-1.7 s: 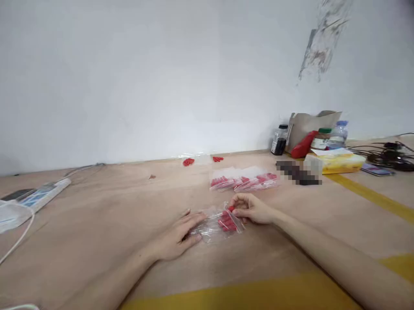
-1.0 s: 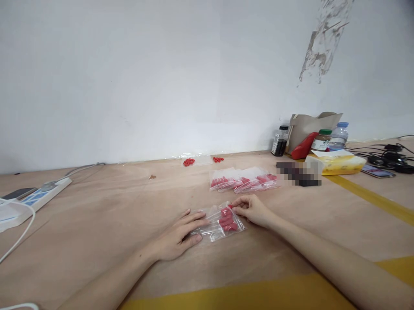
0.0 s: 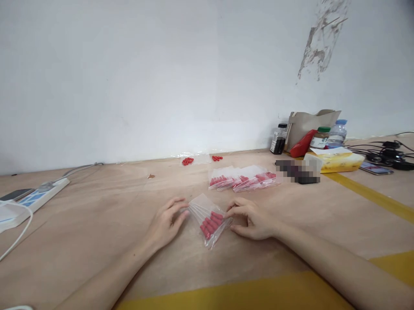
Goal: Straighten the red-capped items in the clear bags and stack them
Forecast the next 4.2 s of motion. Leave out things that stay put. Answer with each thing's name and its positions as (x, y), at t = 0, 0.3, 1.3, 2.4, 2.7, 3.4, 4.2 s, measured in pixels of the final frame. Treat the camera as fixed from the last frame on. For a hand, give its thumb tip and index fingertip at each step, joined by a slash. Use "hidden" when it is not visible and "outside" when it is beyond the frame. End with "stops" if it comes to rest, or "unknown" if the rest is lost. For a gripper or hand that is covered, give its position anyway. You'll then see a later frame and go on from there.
clear bag of red-capped items: (208, 220) (204, 217) (200, 200) stops
left hand: (186, 212)/(190, 207) (209, 243)/(213, 235) (193, 209)/(195, 212) (188, 212)/(192, 208) (188, 210)/(191, 209) (191, 209)/(192, 209) (188, 209)/(188, 212)
right hand: (235, 228)/(224, 218) (231, 230)/(220, 222) (210, 205)/(207, 208) (217, 201)/(216, 202) (217, 204)/(217, 204) (197, 209)/(200, 209) (215, 203)/(216, 203)

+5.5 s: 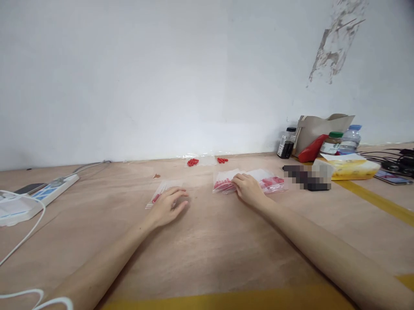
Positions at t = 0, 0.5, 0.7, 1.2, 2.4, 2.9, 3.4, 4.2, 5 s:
clear bag of red-capped items: (225, 182) (210, 189) (209, 188) (209, 191) (208, 191) (210, 192) (207, 194) (175, 191) (169, 193)
clear bag of red-capped items: hidden hidden hidden hidden hidden (231, 181) (231, 181) (227, 184) (213, 191)
left hand: (185, 201)/(189, 196) (203, 205)/(207, 198) (203, 205)/(207, 203) (201, 203)/(204, 200) (201, 202)/(202, 203) (198, 204)/(198, 206) (201, 203)/(208, 193) (179, 197)/(183, 190) (202, 203)/(203, 205)
right hand: (235, 183)/(232, 185) (224, 198)/(218, 192) (222, 196)/(222, 198) (222, 197)/(221, 198) (207, 202)/(209, 203) (226, 198)/(224, 199) (219, 201)/(222, 202) (228, 191)/(224, 191) (229, 197)/(230, 200)

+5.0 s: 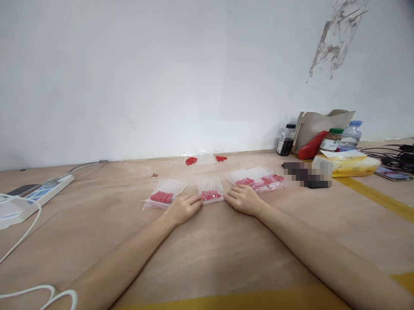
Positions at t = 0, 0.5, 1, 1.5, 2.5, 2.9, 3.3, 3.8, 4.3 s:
clear bag of red-capped items: (211, 190) (211, 190) (210, 189) (212, 191) (179, 186) (168, 194) (166, 190) (157, 192) (157, 192)
clear bag of red-capped items: (241, 179) (241, 179) (241, 179) (241, 179) (239, 180) (240, 182) (229, 186) (213, 189) (213, 188)
left hand: (200, 203)/(201, 204) (202, 201)/(202, 203) (203, 202)/(203, 204) (202, 203)/(201, 206) (180, 186)/(182, 180) (172, 190)/(173, 185) (180, 196)/(184, 191) (209, 208)/(214, 195) (212, 207)/(214, 196)
right hand: (227, 195)/(228, 198) (226, 196)/(225, 197) (209, 203)/(212, 204) (228, 197)/(227, 198) (240, 182)/(237, 182) (245, 190)/(240, 183) (235, 194)/(226, 194) (230, 199)/(214, 190) (227, 194)/(224, 194)

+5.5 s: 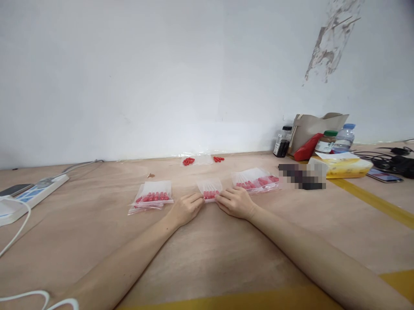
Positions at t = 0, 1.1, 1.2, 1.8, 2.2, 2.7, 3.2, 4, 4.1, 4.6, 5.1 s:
clear bag of red-capped items: (210, 190) (211, 190) (210, 191) (199, 196) (185, 195) (169, 194) stops
clear bag of red-capped items: (245, 180) (245, 180) (245, 180) (245, 180) (244, 181) (215, 189) stops
left hand: (203, 201)/(205, 203) (200, 203)/(202, 205) (199, 203)/(202, 205) (198, 191)/(201, 190) unknown
right hand: (219, 200)/(218, 199) (228, 195)/(226, 198) (228, 194)/(228, 197) (218, 209)/(218, 201) (244, 192)/(236, 190) (218, 199)/(209, 193) (220, 197)/(215, 195) (227, 196)/(223, 196) (227, 196)/(225, 197) (221, 197)/(220, 196) (214, 199)/(213, 201)

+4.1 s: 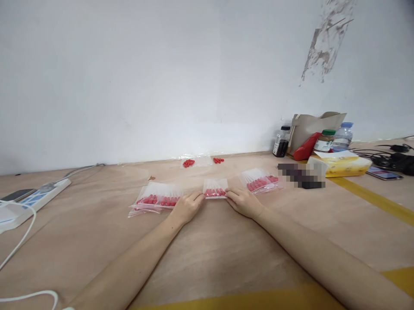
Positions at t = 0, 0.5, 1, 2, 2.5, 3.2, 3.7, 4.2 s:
clear bag of red-capped items: (215, 189) (214, 189) (215, 189) (209, 196) (200, 194) (170, 196) stops
clear bag of red-capped items: (256, 181) (256, 181) (256, 181) (256, 181) (253, 182) (219, 191) (216, 191) (214, 189)
left hand: (202, 199)/(206, 198) (207, 200)/(206, 201) (207, 201)/(208, 203) (212, 210)/(208, 201) (214, 208)/(211, 196) (208, 211)/(205, 191) (210, 203)/(213, 205) (208, 205)/(210, 198)
right hand: (228, 197)/(225, 199) (221, 198)/(220, 198) (214, 200)/(214, 202) (221, 205)/(223, 199) (252, 185)/(264, 177) (222, 192)/(227, 182) (225, 204)/(222, 197) (229, 198)/(222, 196)

